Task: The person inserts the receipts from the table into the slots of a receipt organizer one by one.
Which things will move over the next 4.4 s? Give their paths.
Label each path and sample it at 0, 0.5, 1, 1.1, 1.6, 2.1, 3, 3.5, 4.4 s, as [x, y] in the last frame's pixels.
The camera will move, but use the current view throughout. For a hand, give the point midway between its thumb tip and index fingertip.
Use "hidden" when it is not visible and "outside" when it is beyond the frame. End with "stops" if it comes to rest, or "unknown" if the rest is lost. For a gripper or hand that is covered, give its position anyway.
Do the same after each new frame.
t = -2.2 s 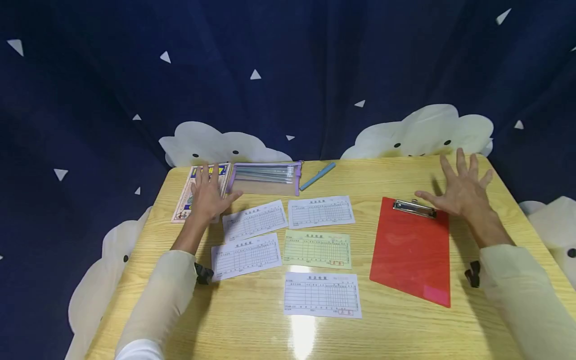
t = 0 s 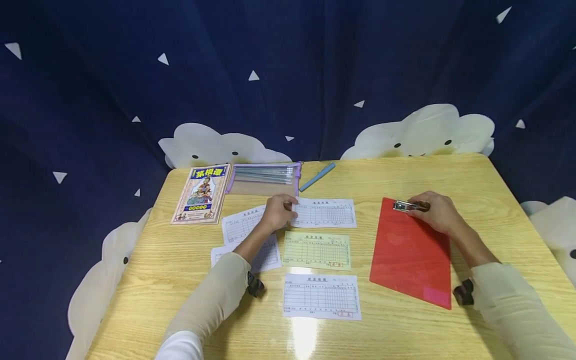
white paper receipt: [323, 213] [327, 208] [360, 213] [368, 221] [397, 236] [413, 234] [414, 228] stops
left hand: [300, 208] [305, 201] [333, 203] [340, 208] [369, 225] [384, 228] [384, 221] [384, 217] [350, 209]

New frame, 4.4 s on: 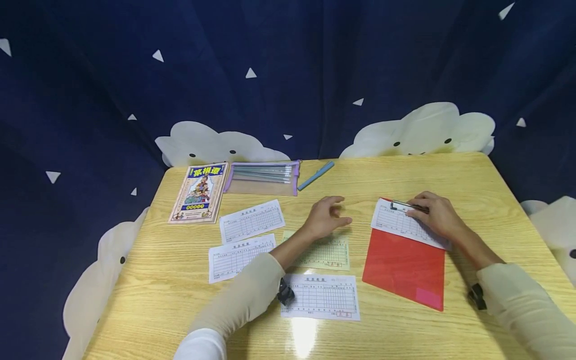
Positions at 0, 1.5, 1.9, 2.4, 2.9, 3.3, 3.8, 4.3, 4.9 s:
white paper receipt: [252, 221] [255, 221] [255, 222] [255, 220] [262, 201] [321, 207] [376, 229] [407, 238] [413, 233]
left hand: [349, 209] [238, 233] [238, 231] [235, 222] [244, 200] [298, 201] [354, 214] [381, 229] [386, 229]

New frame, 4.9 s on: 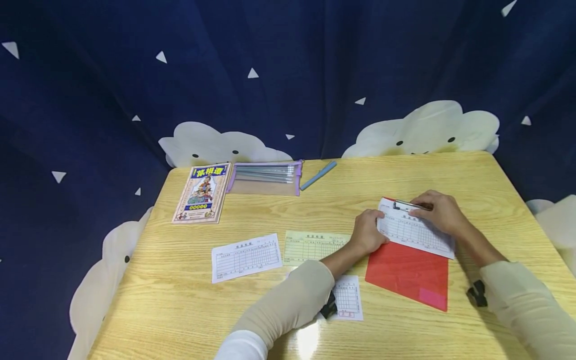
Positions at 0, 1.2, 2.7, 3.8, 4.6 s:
left hand: [389, 228] [390, 221] [339, 225] [302, 248] [302, 233]

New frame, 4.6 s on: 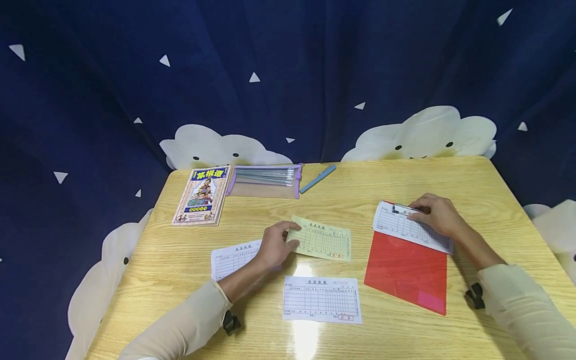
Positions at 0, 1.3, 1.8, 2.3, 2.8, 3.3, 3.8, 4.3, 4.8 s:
yellow paper receipt: [320, 239] [391, 230] [406, 230] [416, 234] [420, 233] [421, 229] [422, 226] [421, 225] [416, 222]
left hand: [302, 235] [371, 221] [385, 227] [392, 232] [394, 231] [394, 227] [394, 224] [396, 224] [367, 226]

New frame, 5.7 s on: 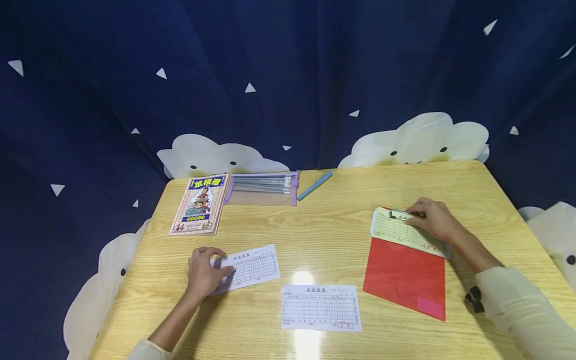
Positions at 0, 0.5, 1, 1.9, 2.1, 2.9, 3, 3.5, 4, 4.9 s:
white paper receipt: [246, 269] [243, 266] [249, 253] [350, 222] [371, 227] [410, 246] [412, 244] [413, 242] [413, 238] [412, 232]
left hand: [232, 262] [224, 269] [230, 251] [330, 215] [350, 217] [386, 237] [388, 238] [387, 237] [387, 235] [386, 222]

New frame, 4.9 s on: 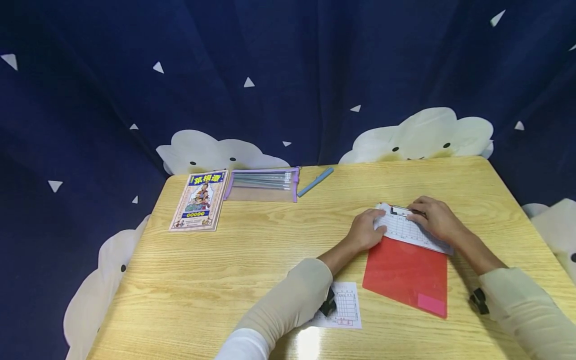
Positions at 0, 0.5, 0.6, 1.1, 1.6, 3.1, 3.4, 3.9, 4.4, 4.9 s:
white receipt with red marks: [345, 305] [345, 305] [345, 305] [345, 305] [345, 305] [302, 277] [311, 262] [366, 253] [394, 246] [409, 244]
left hand: [387, 219] [369, 222] [359, 223] [312, 251] [295, 287] [286, 261] [292, 243] [342, 234] [371, 231] [386, 236]

